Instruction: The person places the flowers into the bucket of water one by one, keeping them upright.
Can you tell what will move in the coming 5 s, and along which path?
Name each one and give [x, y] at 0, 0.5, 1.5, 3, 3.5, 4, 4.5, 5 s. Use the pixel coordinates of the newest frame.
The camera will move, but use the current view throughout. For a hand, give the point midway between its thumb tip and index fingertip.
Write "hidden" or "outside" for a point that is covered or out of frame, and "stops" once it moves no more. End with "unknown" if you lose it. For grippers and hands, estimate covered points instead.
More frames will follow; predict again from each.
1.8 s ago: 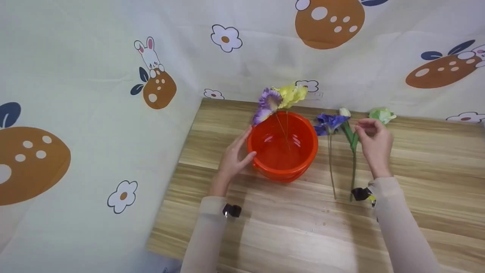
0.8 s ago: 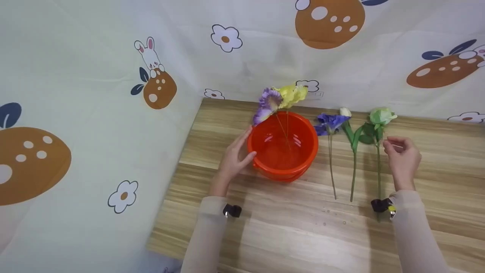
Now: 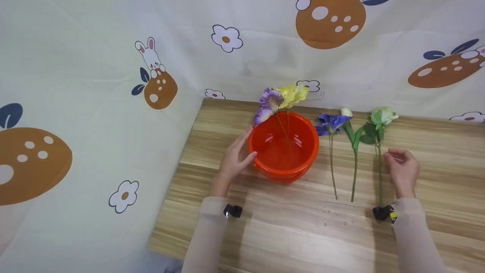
pale green rose: [379, 143] [379, 143] [384, 145] [379, 135] [374, 130] [368, 123] [358, 103] [348, 83]
right hand: [384, 154] [379, 158] [382, 161] [382, 151] [377, 146] [372, 136] [365, 117] [349, 100]

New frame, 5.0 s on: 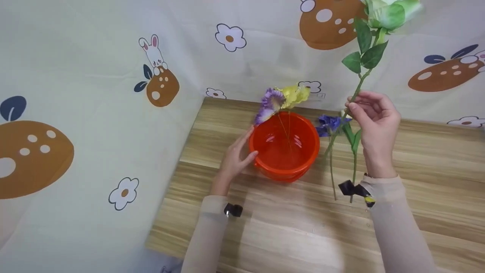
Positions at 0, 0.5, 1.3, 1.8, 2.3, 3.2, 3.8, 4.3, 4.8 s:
pale green rose: [362, 79] [334, 81] [302, 108] [290, 115] [284, 119] [278, 115] [272, 118] [265, 120] [265, 120]
right hand: [351, 101] [325, 101] [297, 121] [287, 128] [281, 132] [278, 132] [273, 134] stops

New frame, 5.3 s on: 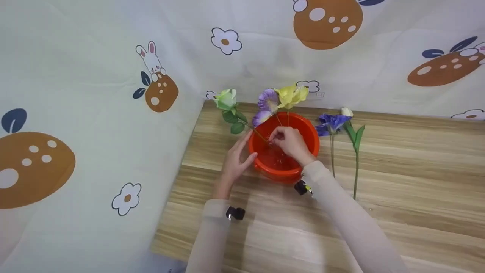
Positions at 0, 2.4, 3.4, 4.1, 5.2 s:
right hand: [268, 142] [348, 126] [359, 151] [354, 156] [360, 153]

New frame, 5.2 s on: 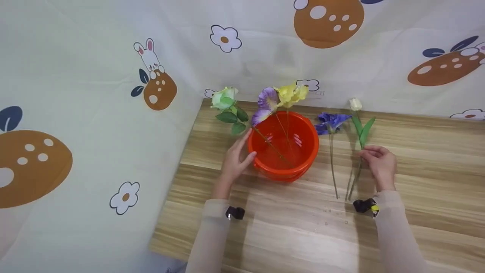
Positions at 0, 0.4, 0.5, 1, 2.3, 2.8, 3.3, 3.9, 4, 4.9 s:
white tulip: [362, 144] [365, 138] [366, 137] [368, 128] [354, 103] [332, 101] [307, 117] [293, 126] [292, 127] [289, 128]
right hand: [359, 152] [361, 146] [362, 144] [365, 137] [349, 112] [326, 110] [303, 124] [292, 131] stops

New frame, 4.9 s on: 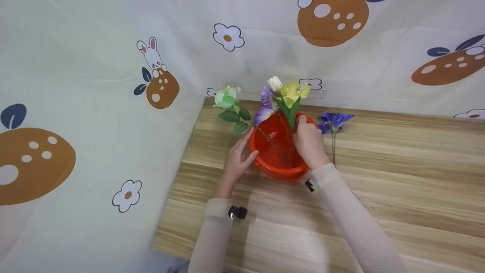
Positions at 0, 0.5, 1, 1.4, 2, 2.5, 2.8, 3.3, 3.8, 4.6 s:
right hand: [295, 129] [296, 129] [305, 124] [314, 122] [325, 125] [332, 131] [334, 136] [334, 142] [335, 147] [332, 153]

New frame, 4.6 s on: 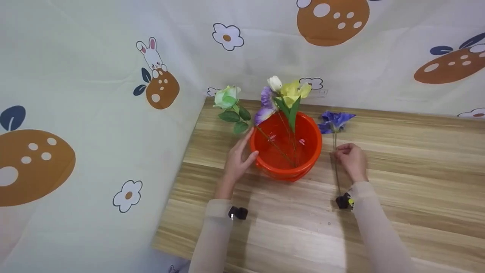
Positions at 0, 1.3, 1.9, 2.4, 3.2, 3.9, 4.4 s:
blue iris: [335, 134] [342, 125] [346, 115] [343, 98] [297, 121] [271, 132] hidden
right hand: [333, 152] [345, 137] [349, 119] [341, 107] [301, 120] [275, 138] unknown

